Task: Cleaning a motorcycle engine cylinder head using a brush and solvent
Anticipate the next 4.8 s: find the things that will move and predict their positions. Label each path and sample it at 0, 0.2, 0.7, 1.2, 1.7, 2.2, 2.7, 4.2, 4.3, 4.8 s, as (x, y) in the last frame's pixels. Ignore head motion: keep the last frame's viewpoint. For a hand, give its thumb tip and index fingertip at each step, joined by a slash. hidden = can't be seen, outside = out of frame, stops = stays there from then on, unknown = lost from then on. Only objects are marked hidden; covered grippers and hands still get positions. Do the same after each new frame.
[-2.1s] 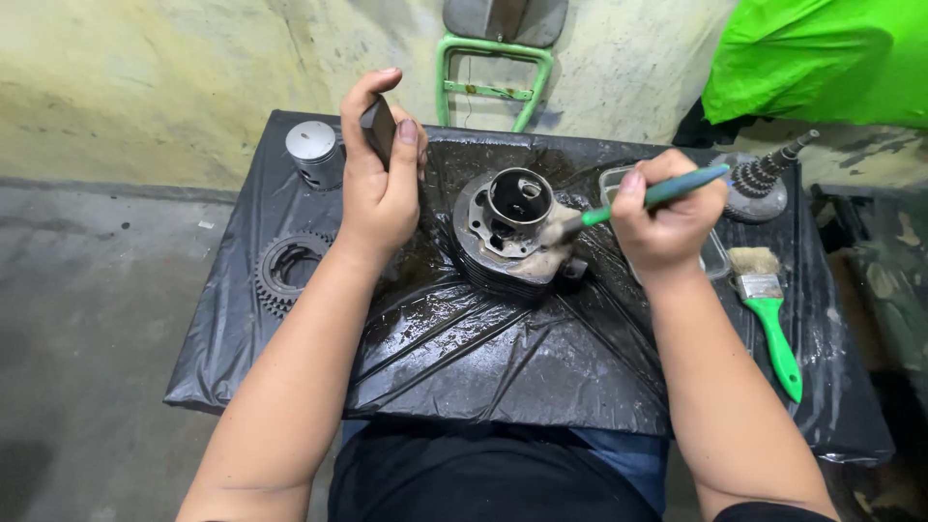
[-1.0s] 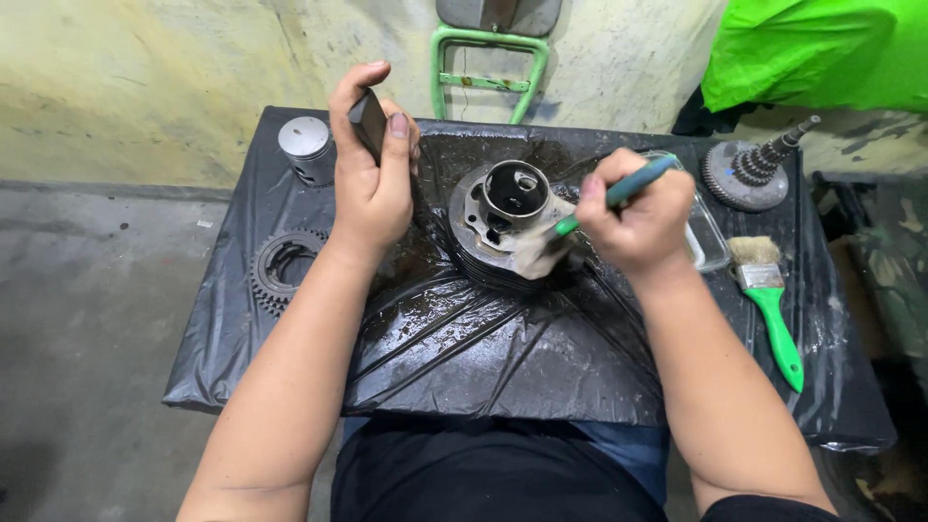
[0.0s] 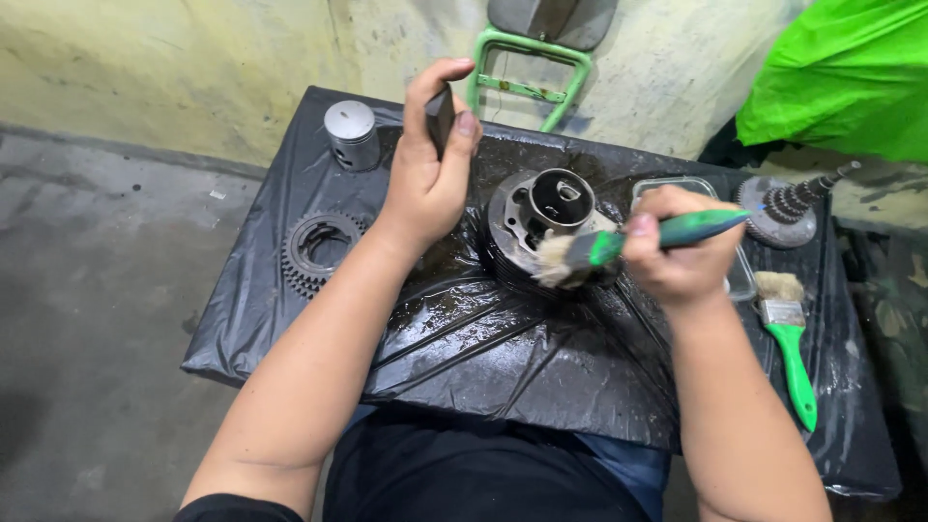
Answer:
green and blue-grey handled paintbrush: (641, 241) (675, 215) (685, 207) (669, 213) (661, 216) (662, 214) (669, 217) (756, 171) (760, 170) (781, 174)
dark flat metal bar: (441, 128) (447, 128) (443, 129) (443, 133) (463, 140) (431, 115) (421, 114) (538, 175) (539, 176) (554, 197)
left hand: (469, 118)/(463, 68) (473, 121)/(469, 69) (471, 118)/(462, 63) (474, 122)/(456, 68) (490, 129)/(478, 69) (457, 102)/(434, 77) (445, 93)/(462, 97) (552, 242)/(596, 168) (549, 244)/(584, 167) (586, 254)/(571, 184)
right hand: (635, 215)/(632, 238) (675, 186)/(674, 212) (686, 169)/(667, 207) (659, 180)/(650, 208) (658, 183)/(659, 220) (660, 180)/(662, 216) (668, 184)/(663, 219) (777, 143)/(748, 162) (782, 142)/(752, 161) (817, 142)/(781, 162)

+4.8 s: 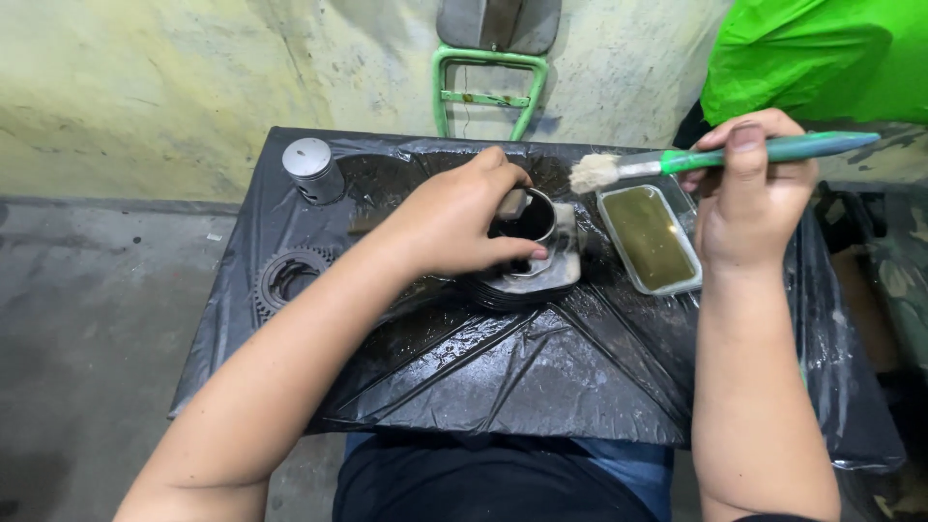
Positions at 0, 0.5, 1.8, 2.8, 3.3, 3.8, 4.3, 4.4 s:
green and blue-grey handled paintbrush: (719, 158) (651, 208) (602, 251) (624, 228) (646, 202) (633, 222) (596, 246) (628, 218)
dark flat metal bar: (505, 207) (436, 231) (487, 209) (497, 203) (493, 183) (442, 135) (434, 153) (433, 151)
left hand: (542, 259)/(521, 192) (568, 238)/(515, 207) (524, 253)/(523, 184) (539, 246)/(514, 185) (531, 208)/(532, 168) (474, 104)/(478, 143) (467, 130)/(464, 169) (438, 139)/(463, 167)
right hand: (746, 124)/(720, 145) (637, 180)/(634, 208) (580, 222)/(601, 258) (604, 202)/(620, 235) (641, 167)/(643, 204) (622, 191)/(624, 223) (581, 215)/(580, 247) (621, 186)/(633, 229)

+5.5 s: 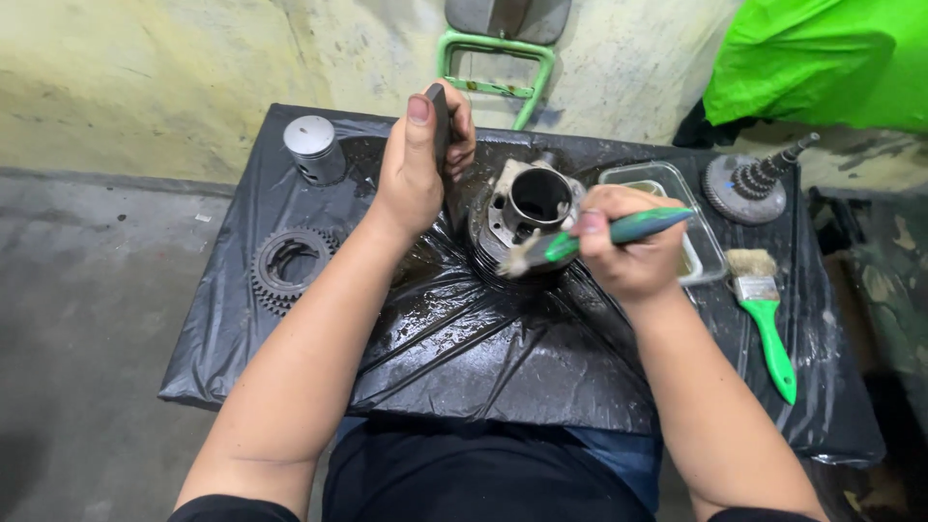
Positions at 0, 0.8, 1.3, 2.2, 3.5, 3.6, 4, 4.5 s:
green and blue-grey handled paintbrush: (594, 238) (591, 232) (652, 177) (571, 249) (566, 239) (577, 232) (584, 250) (568, 256)
dark flat metal bar: (442, 149) (443, 165) (423, 156) stops
left hand: (419, 100)/(461, 134) (426, 105)/(469, 103) (377, 84)/(421, 73) (387, 95)/(432, 98) (386, 89)/(429, 87) stops
right hand: (583, 206)/(573, 236) (585, 201)/(580, 231) (650, 149)/(643, 177) (560, 220)/(561, 244) (550, 234)/(550, 236) (570, 223)/(562, 227) (569, 222)/(585, 251) (557, 228)/(568, 255)

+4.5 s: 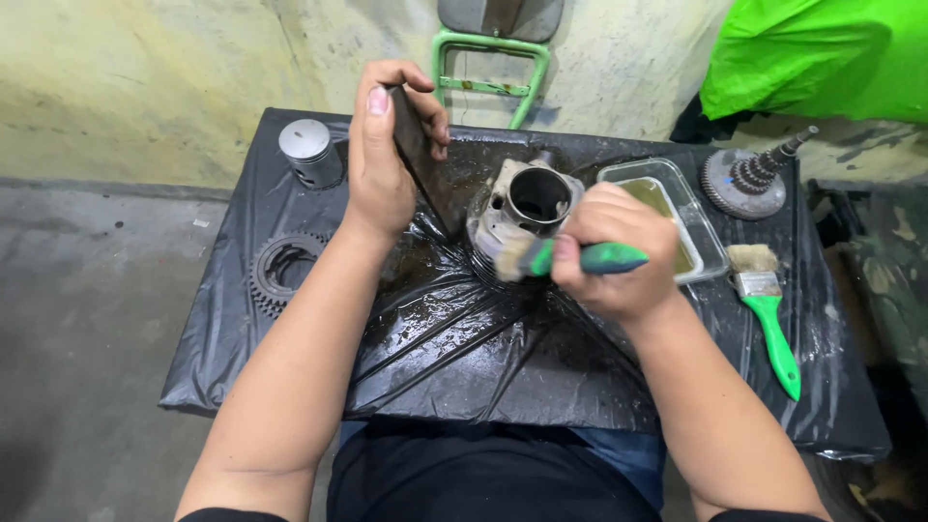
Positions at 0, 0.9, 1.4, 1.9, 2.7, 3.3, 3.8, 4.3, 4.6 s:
green and blue-grey handled paintbrush: (568, 258) (542, 239) (582, 228) (574, 230) (577, 243) (595, 236) (638, 219) (655, 177) (611, 176)
right hand: (557, 230)/(569, 257) (518, 247)/(525, 227) (565, 204)/(558, 200) (558, 214)/(557, 227) (568, 208)/(571, 250) (578, 204)/(594, 244) (621, 185)/(606, 227) (653, 143)/(634, 173) (605, 165)/(604, 173)

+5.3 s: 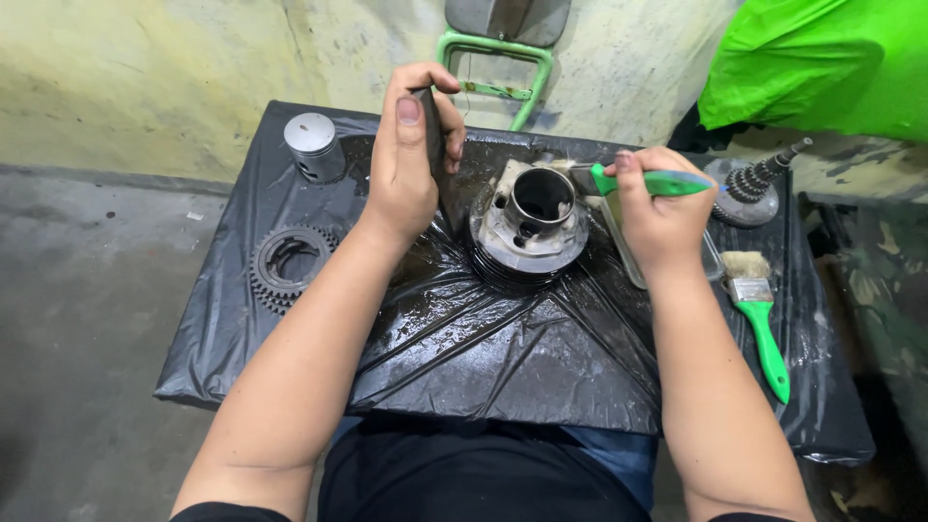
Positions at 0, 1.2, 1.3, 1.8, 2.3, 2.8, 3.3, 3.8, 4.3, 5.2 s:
green and blue-grey handled paintbrush: (631, 180) (660, 170) (669, 178) (674, 180) (678, 183) (672, 178) (677, 177) (668, 177) (673, 173) (688, 183)
right hand: (623, 151)/(610, 173) (643, 148)/(640, 171) (651, 154)/(651, 178) (662, 155)/(660, 184) (667, 157)/(665, 186) (665, 147)/(684, 186) (670, 144)/(690, 184) (655, 147)/(670, 183) (665, 139)/(666, 180) (692, 136)/(675, 172)

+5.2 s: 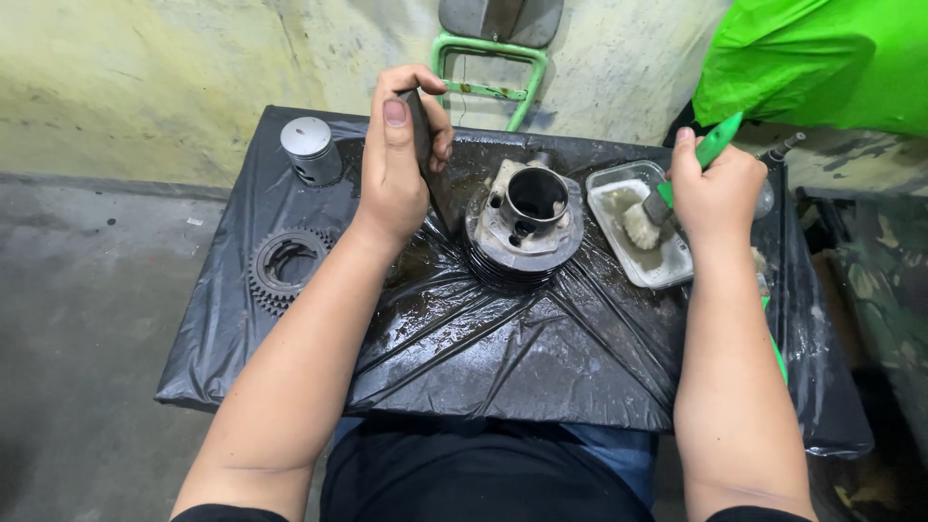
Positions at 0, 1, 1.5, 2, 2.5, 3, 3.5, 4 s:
green and blue-grey handled paintbrush: (683, 180) (694, 165) (699, 146) (659, 183) (661, 176) (659, 172) (656, 185) (653, 187)
right hand: (686, 133)/(670, 169) (704, 118)/(687, 150) (737, 113)/(702, 137) (678, 139)/(646, 180) (687, 129)/(656, 170) (679, 135)/(648, 169) (668, 146)/(638, 181) (667, 149)/(633, 184)

